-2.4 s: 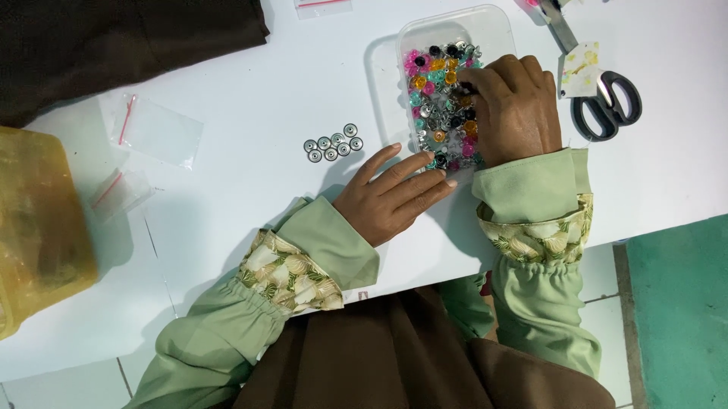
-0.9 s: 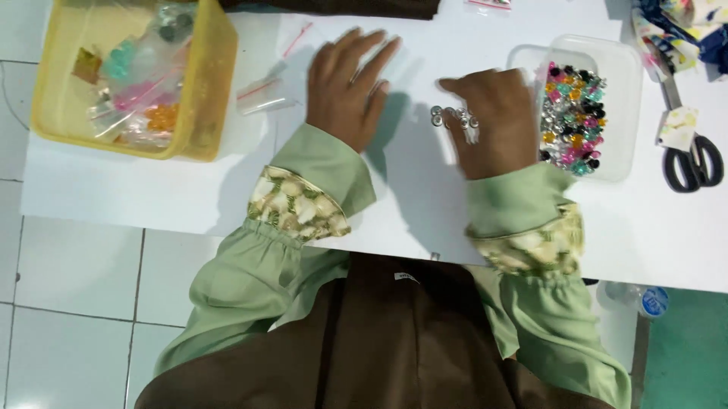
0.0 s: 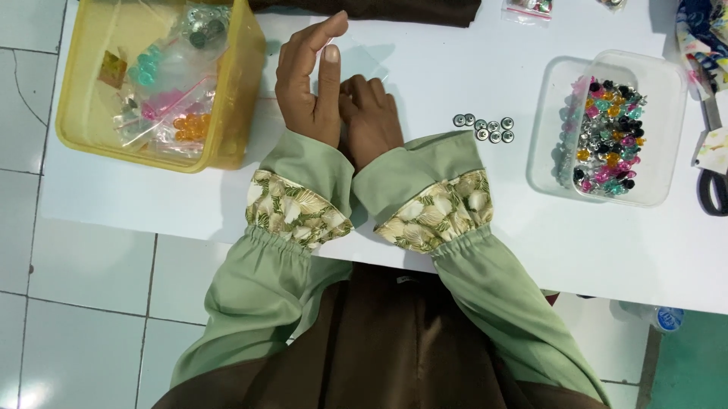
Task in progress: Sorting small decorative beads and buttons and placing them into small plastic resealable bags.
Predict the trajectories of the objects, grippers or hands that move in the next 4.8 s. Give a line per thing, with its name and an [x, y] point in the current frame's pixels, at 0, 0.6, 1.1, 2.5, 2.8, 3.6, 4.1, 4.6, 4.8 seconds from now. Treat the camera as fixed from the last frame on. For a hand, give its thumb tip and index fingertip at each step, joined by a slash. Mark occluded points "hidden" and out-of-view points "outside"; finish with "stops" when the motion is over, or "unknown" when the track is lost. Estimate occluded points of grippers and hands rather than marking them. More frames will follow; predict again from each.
small clear zip bag with red seal: hidden hidden [434, 83] [426, 105] [430, 103] [436, 109] [442, 104] [432, 108] [429, 109]
left hand: [330, 51]/[344, 21] [324, 56]/[341, 27] [445, 90]/[438, 93] [437, 80]/[428, 76] [438, 78]/[435, 59] [456, 92]/[455, 94] [459, 87]/[462, 89] [455, 90]/[443, 90] [454, 92]/[440, 91]
right hand: [334, 116]/[334, 101] [335, 139]/[345, 141] [471, 79]/[458, 77] [470, 96]/[465, 80] [450, 111]/[458, 90] [463, 102]/[477, 85] [472, 92]/[484, 75] [470, 87]/[469, 93] [467, 91]/[464, 92]

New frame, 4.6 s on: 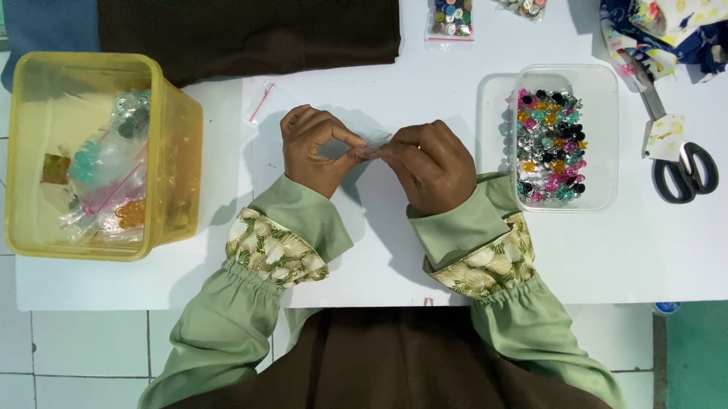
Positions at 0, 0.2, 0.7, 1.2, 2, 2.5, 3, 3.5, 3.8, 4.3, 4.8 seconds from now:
small clear zip bag with red seal: [373, 149] [371, 149] [361, 139] [360, 140] [362, 115] [356, 140] [357, 146] [352, 154] [356, 153] [350, 141] [359, 144]
left hand: [375, 143]/[363, 145] [375, 144]/[361, 145] [392, 163]/[366, 123] [389, 168]/[370, 109] [337, 114]/[333, 85] [378, 168]/[355, 84] [378, 166]/[376, 119] [388, 177]/[383, 125] [391, 173]/[384, 125] [380, 161]/[370, 116] [385, 161]/[374, 122]
right hand: [383, 142]/[384, 148] [383, 144]/[380, 146] [390, 149]/[380, 154] [387, 157]/[370, 137] [384, 166]/[381, 140] [376, 174]/[372, 159] [379, 171]/[370, 141] [363, 188]/[367, 156] [361, 189]/[370, 154] [428, 165]/[432, 121] [442, 155]/[434, 145]

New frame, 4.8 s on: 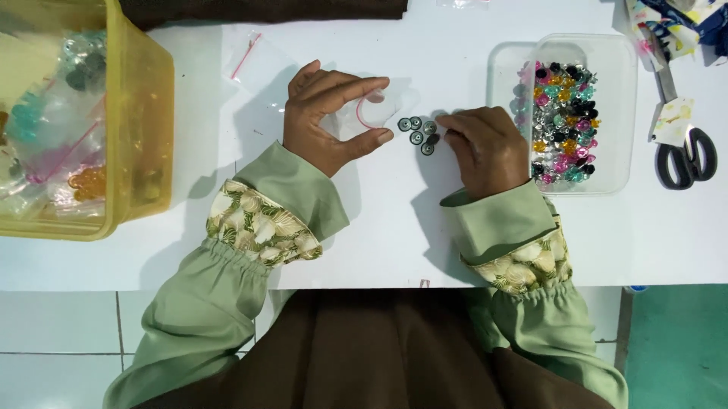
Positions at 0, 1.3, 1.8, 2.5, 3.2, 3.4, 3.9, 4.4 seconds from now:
round silver button: [404, 124] [404, 124] [404, 124] [404, 124] [445, 118] [445, 119] [445, 117] [440, 126]
round silver button: [415, 123] [415, 123] [415, 123] [415, 123] [442, 106] [441, 106] [441, 106] [431, 116]
round silver button: [428, 148] [428, 148] [428, 148] [428, 148] [445, 127] [429, 132] stops
round silver button: [429, 127] [429, 127] [429, 127] [443, 123] [453, 124] [453, 124] hidden hidden
round silver button: [433, 137] [436, 133] [457, 118] [459, 118] [462, 118] [462, 118] [462, 118] hidden
right hand: [451, 129]/[443, 117] [439, 133]/[438, 122] [469, 114]/[466, 109] [443, 122]/[435, 105] [439, 138]/[448, 100] [439, 135]/[456, 111] [451, 115]/[456, 108] [445, 123]/[440, 105]

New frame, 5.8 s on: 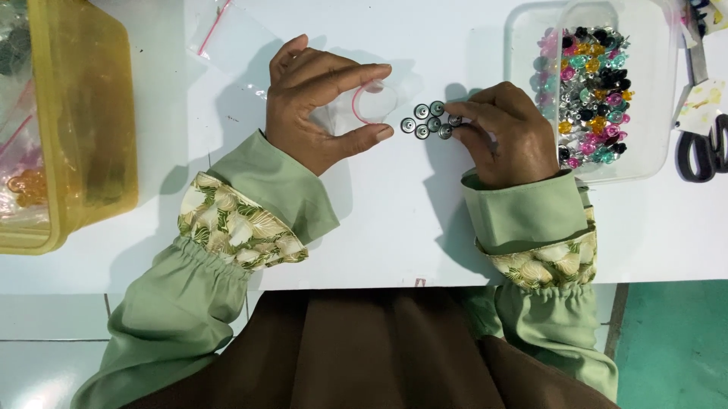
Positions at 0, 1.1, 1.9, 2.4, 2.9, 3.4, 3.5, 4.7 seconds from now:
small clear zip bag with red seal: [357, 107] [365, 111] [373, 120] [367, 125] [361, 119] [364, 120] [363, 121] [368, 124]
round silver button: [455, 119] [461, 108] [436, 117] hidden hidden hidden hidden hidden
left hand: [393, 129]/[381, 74] [398, 133]/[388, 78] [403, 145]/[395, 93] [401, 153]/[393, 95] [397, 141]/[391, 84] [398, 144]/[392, 88] [399, 144]/[392, 88] [402, 147]/[398, 94]
right hand: [458, 124]/[453, 104] [467, 108]/[469, 97] [447, 111]/[447, 106] [411, 113]/[406, 114] [420, 121]/[412, 119] [447, 115]/[433, 112] [450, 111]/[437, 108] [408, 126]/[402, 121]

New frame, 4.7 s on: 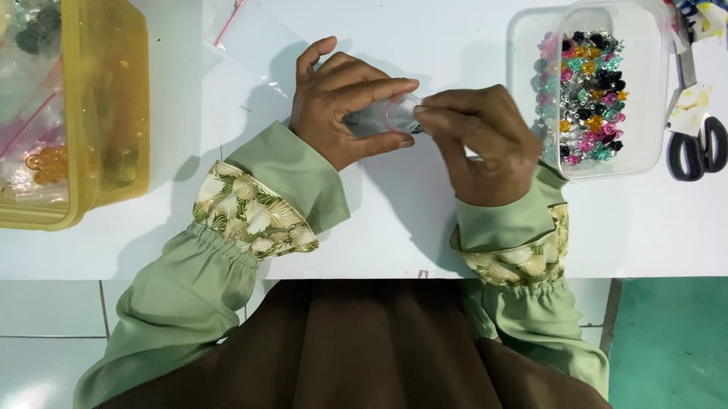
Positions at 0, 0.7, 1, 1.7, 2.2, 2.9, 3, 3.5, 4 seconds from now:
small clear zip bag with red seal: [383, 116] [373, 91] [373, 82] [381, 97] [383, 105] [394, 127] [400, 135] [379, 107] [378, 97]
left hand: [415, 138]/[413, 86] [397, 107]/[396, 65] [388, 93]/[390, 50] [404, 118]/[400, 67] [411, 129]/[408, 80] [422, 151]/[422, 102] [423, 158]/[426, 110] [411, 129]/[406, 78] [406, 117]/[401, 67]
right hand: [424, 115]/[421, 109] [453, 133]/[456, 109] [454, 125]/[446, 120] [461, 122]/[455, 111] [467, 120]/[462, 116] [460, 136]/[455, 126] [453, 133]/[449, 123] [447, 119]/[450, 108] [382, 163]/[370, 160]

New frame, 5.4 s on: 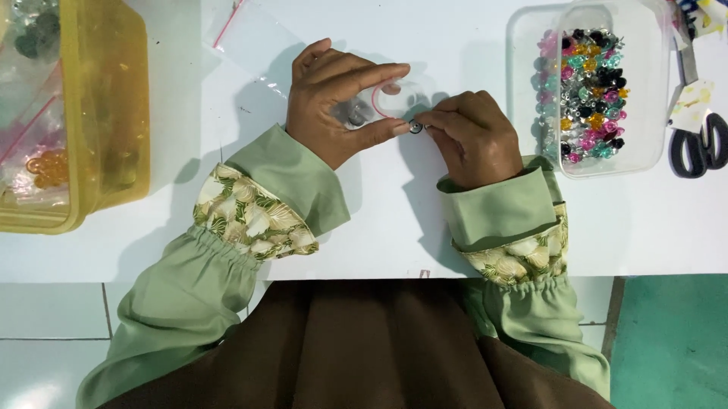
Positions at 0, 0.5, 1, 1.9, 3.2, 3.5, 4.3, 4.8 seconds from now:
small clear zip bag with red seal: [379, 103] [380, 101] [381, 104] [388, 114] [417, 125] [416, 128] stops
round silver button: [415, 126] [415, 126] [415, 131] [443, 120] hidden hidden hidden hidden
left hand: [409, 124]/[403, 75] [409, 123]/[403, 71] [412, 126]/[406, 75] [418, 139]/[413, 86] [417, 150]/[402, 133] [417, 155]/[388, 141] [406, 122]/[406, 119] [408, 127]/[408, 127]
right hand: [432, 120]/[420, 113] [447, 112]/[439, 100] [424, 120]/[420, 118] [454, 112]/[450, 108] [454, 120]/[464, 104] [455, 124]/[454, 114] [439, 133]/[444, 124] [433, 130]/[443, 127]

